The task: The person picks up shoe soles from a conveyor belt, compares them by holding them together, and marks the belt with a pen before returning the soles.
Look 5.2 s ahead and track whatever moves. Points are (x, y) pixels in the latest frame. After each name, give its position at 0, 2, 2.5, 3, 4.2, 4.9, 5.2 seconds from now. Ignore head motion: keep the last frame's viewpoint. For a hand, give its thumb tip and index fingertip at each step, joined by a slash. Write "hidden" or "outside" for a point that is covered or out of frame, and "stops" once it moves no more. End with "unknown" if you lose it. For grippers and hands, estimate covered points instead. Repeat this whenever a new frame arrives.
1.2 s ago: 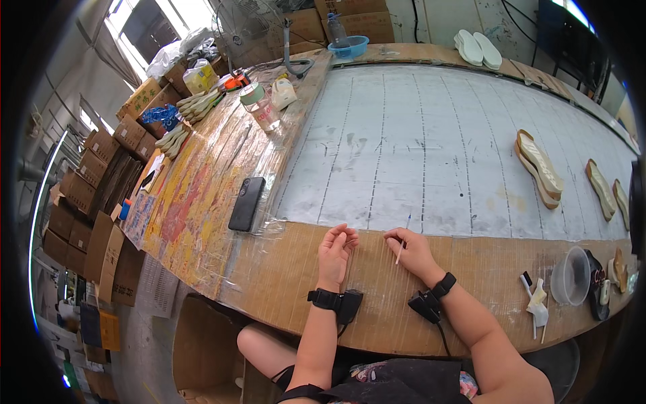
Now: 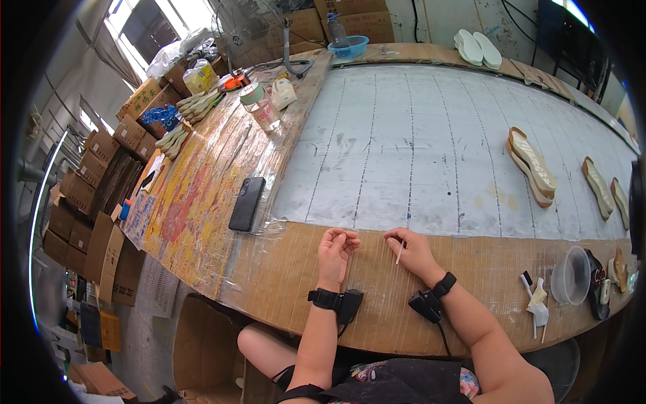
thin white pen with blue tip: (400, 251) hidden (432, 256) (430, 314) (405, 288) (423, 263) (427, 277)
stacked pair of cream, tan and yellow shoe soles: (531, 167) (506, 156) (355, 259) (340, 294) (362, 300) (202, 344) hidden
left hand: (342, 235)/(343, 232) (338, 237)/(337, 232) (332, 243)/(354, 220) (318, 277)/(344, 255) (351, 290)/(343, 271) (191, 357)/(196, 345) (235, 308)/(234, 296)
right hand: (390, 241)/(389, 236) (500, 172)/(496, 170) (397, 268)/(424, 214) (399, 328)/(410, 279) (386, 288)/(384, 263) (412, 273)/(406, 264) (411, 275)/(406, 265)

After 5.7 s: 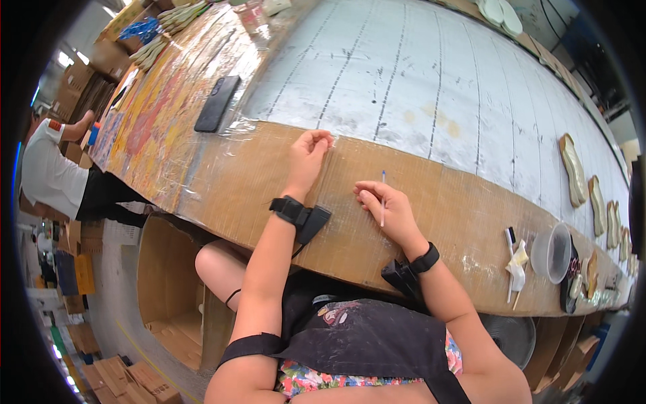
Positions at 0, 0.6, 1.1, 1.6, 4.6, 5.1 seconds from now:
thin white pen with blue tip: (383, 199) (386, 200) (411, 139) (417, 131) (448, 139) (444, 139)
left hand: (325, 138)/(329, 133) (298, 142)/(303, 132) stops
right hand: (365, 193)/(360, 185) (367, 196)/(364, 188) (397, 132)/(394, 129) (421, 125)/(411, 125) (445, 140)/(445, 129) (440, 145)/(442, 128)

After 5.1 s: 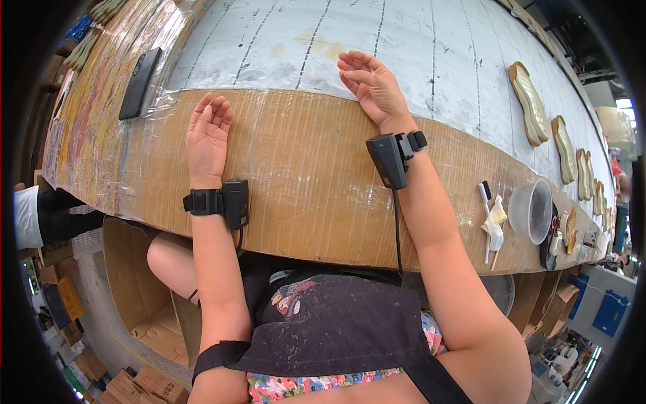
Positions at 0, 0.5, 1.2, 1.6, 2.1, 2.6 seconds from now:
right hand: (348, 72)/(351, 54) (350, 77)/(351, 56) (360, 70)/(354, 67) (386, 51)/(357, 54) (366, 58)/(354, 60) (365, 63)/(356, 61)

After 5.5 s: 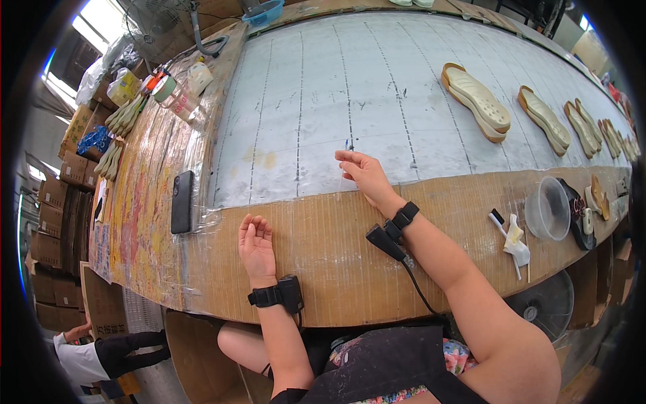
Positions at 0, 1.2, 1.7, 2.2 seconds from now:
thin white pen with blue tip: (350, 154) (394, 121) (387, 129) (390, 124)
right hand: (344, 163)/(338, 154) (395, 115)/(393, 122) (383, 123)/(386, 127) (378, 127)/(380, 131)

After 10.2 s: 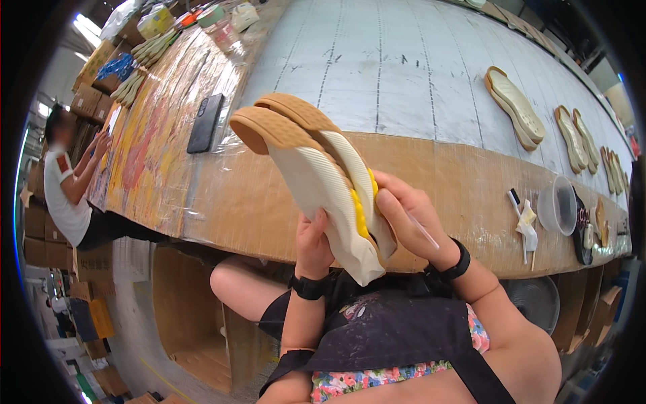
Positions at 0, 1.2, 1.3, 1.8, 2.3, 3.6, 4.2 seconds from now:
thin white pen with blue tip: (419, 226) hidden hidden hidden (428, 229) (451, 235) (478, 222)
stacked pair of cream, tan and yellow shoe soles: (318, 182) (319, 198) (319, 198) (319, 198) (319, 198) (319, 198) hidden
stacked pair of cream, tan and yellow shoe soles: (515, 107) (501, 99) (496, 94) (315, 116) (303, 197) (326, 216) (351, 210)
left hand: (316, 210)/(328, 190) (294, 211)/(273, 198) (296, 211)/(276, 196) (379, 190)/(318, 143) (265, 216)/(292, 172) (360, 252)/(356, 220) (382, 248)/(373, 207)
right hand: (375, 200)/(361, 177) (528, 122)/(530, 130) (517, 116)/(519, 117) (421, 151)/(395, 143) (381, 237)/(407, 162) (403, 236)/(385, 176) (438, 240)/(413, 146)

